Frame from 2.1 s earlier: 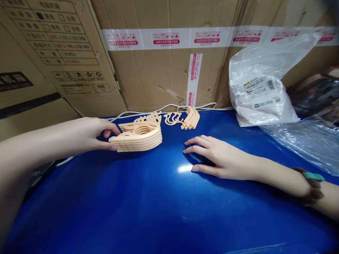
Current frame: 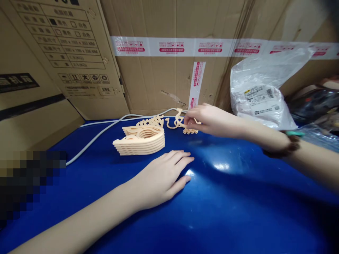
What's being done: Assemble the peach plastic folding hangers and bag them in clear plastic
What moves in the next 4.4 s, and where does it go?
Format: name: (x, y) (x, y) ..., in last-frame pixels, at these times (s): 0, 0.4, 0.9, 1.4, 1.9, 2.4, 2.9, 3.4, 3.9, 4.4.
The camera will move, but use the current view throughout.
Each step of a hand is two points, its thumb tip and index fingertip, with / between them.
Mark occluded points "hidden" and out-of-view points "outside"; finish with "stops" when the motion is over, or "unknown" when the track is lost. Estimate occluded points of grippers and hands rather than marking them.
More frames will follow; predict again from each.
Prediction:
peach plastic hanger hook: (181, 116) (192, 160) (193, 167) (194, 171) (193, 172) (194, 172) (196, 172) (183, 178) (204, 147) (205, 142)
curved peach hanger arm: (200, 123) (200, 123) (200, 123) (200, 123) (200, 123) (209, 126) (207, 163) (204, 164) (202, 169) (185, 183)
left hand: (191, 178)/(195, 161) (191, 169)/(195, 155) (196, 176)/(191, 171) (197, 177)/(191, 171) (196, 178)/(191, 173) (197, 178)/(192, 172) (198, 178)/(191, 174) (196, 165)/(189, 175) (188, 157)/(184, 164) (186, 179)/(182, 152)
right hand: (187, 125)/(186, 127) (202, 168)/(202, 171) (200, 166)/(202, 165) (196, 120)/(202, 122) (195, 119)/(196, 119) (207, 126)/(210, 123) (205, 163)/(203, 156) (199, 167)/(197, 168) (199, 156)/(202, 168) (198, 155)/(194, 159)

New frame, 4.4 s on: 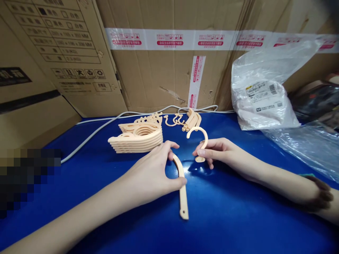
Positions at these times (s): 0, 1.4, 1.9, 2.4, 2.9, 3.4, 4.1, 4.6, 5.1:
curved peach hanger arm: (182, 182) (177, 160) (185, 161) (168, 159) (163, 158) stops
left hand: (183, 178)/(180, 150) (184, 162)/(178, 168) (187, 164)/(185, 170) (188, 165)/(188, 168) (183, 166)/(183, 167) (184, 167)/(182, 169) (183, 169)/(179, 173) (184, 169)/(180, 172) (184, 164)/(186, 163)
right hand: (195, 153)/(192, 157) (200, 147)/(201, 147) (199, 150)/(192, 134) (199, 151)/(191, 136) (199, 151)/(192, 135) (199, 150)/(192, 131) (199, 151)/(191, 127) (199, 152)/(191, 128) (202, 142)/(193, 128)

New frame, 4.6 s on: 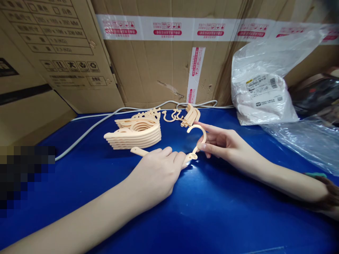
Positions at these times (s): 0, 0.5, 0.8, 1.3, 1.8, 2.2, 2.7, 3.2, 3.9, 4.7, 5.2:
peach plastic hanger hook: (202, 135) (202, 131) (187, 128) (183, 133) (179, 130) (178, 131) (178, 130) (184, 134) (185, 137) stops
curved peach hanger arm: (160, 156) (159, 155) (177, 160) (177, 162) (168, 170) (164, 172) (161, 172) (162, 176) (160, 178) (161, 181) (164, 178)
curved peach hanger arm: (198, 115) (198, 115) (198, 115) (220, 139) (205, 150) (201, 155) (202, 160) (202, 157) (203, 161) stops
left hand: (182, 165)/(178, 167) (182, 159)/(184, 159) (185, 158)/(190, 156) (192, 163)/(189, 158) (190, 150)/(190, 156) (186, 151)/(187, 151) (183, 148)/(187, 144) (187, 151)/(194, 153) (187, 155)/(193, 155) (189, 160)/(196, 157) (188, 160)/(196, 157)
right hand: (198, 148)/(189, 123) (200, 137)/(191, 123) (200, 134)/(197, 130) (205, 132)/(214, 129) (208, 149)/(207, 151) (205, 153)/(202, 158) (196, 165)/(193, 160) (198, 161)/(195, 157) (198, 164)/(195, 162) (197, 167)/(197, 165) (197, 167)/(198, 166)

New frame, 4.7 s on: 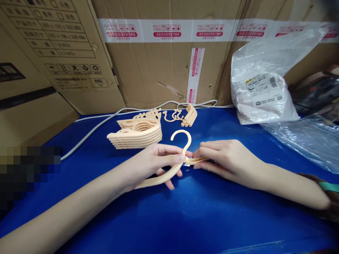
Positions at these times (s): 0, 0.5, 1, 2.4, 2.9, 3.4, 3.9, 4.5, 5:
peach plastic hanger hook: (186, 139) (187, 137) (186, 136) (187, 134) (189, 134) (193, 137) (193, 141) (189, 138) (192, 140)
curved peach hanger arm: (163, 179) (165, 175) (166, 174) (170, 170) (171, 170) (156, 169) (156, 165) (153, 165) (158, 166)
curved peach hanger arm: (201, 160) (201, 161) (201, 161) (196, 164) (197, 164) (201, 165) (204, 158) (204, 143) (197, 141)
left hand: (189, 158)/(195, 156) (188, 158)/(195, 155) (188, 157)/(195, 157) (188, 158)/(192, 155) (188, 159)/(193, 157) (187, 161)/(186, 174) (188, 164)/(182, 171) (185, 160)/(175, 171) (189, 169)/(181, 176)
right hand: (197, 165)/(197, 163) (197, 165)/(197, 164) (197, 166)/(196, 165) (196, 165)/(196, 171) (195, 166)/(195, 172) (201, 164)/(202, 172) (203, 149)/(204, 154) (205, 149)/(196, 143) (202, 155)/(192, 149)

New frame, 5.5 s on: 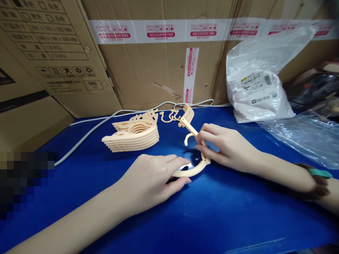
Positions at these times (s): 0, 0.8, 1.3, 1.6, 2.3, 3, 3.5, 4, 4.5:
peach plastic hanger hook: (193, 138) (194, 146) (195, 144) (196, 143) (203, 141) (203, 135) (201, 135) (199, 141) (199, 141)
curved peach hanger arm: (183, 174) (199, 161) (193, 162) (190, 161) (191, 158) (193, 155) (192, 156) (191, 162) (191, 162)
curved peach hanger arm: (195, 133) (194, 141) (192, 142) (198, 138) (204, 134) (207, 128) (203, 128) (202, 134) (202, 134)
curved peach hanger arm: (191, 115) (191, 115) (191, 115) (191, 116) (195, 81) (174, 151) (172, 153) (183, 107) (190, 117)
left hand: (187, 179)/(188, 167) (180, 165)/(185, 163) (184, 126)/(182, 124) (192, 105)/(186, 103) (197, 91)/(191, 92) (179, 152)/(171, 162) (176, 156)/(173, 162) (196, 99)/(193, 98) (196, 109)/(192, 106)
right hand: (199, 146)/(199, 148) (205, 140)/(201, 144) (195, 164)/(195, 162) (195, 164)/(196, 164) (198, 162)/(196, 161) (197, 160)/(194, 156) (195, 161)/(194, 158) (195, 166)/(195, 165) (195, 166)/(198, 166)

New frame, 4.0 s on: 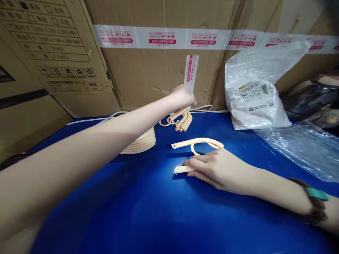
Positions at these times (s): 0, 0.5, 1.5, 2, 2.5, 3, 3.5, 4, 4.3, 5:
curved peach hanger arm: (181, 112) (188, 121) (188, 122) (188, 123) (188, 123) (188, 124) (188, 122) (190, 120) stops
left hand: (194, 105)/(192, 104) (194, 114)/(191, 111) (196, 112)/(192, 108) (189, 119)/(188, 112) (189, 117)/(187, 111) (194, 117)/(189, 112) unknown
right hand: (190, 173)/(191, 172) (190, 173)/(193, 172) (191, 173)/(190, 172) (190, 173)/(190, 171) (190, 173)/(188, 171) (190, 173)/(188, 171) (190, 173)/(188, 171) (191, 174)/(189, 172) (189, 174)/(183, 169) (190, 174)/(184, 170)

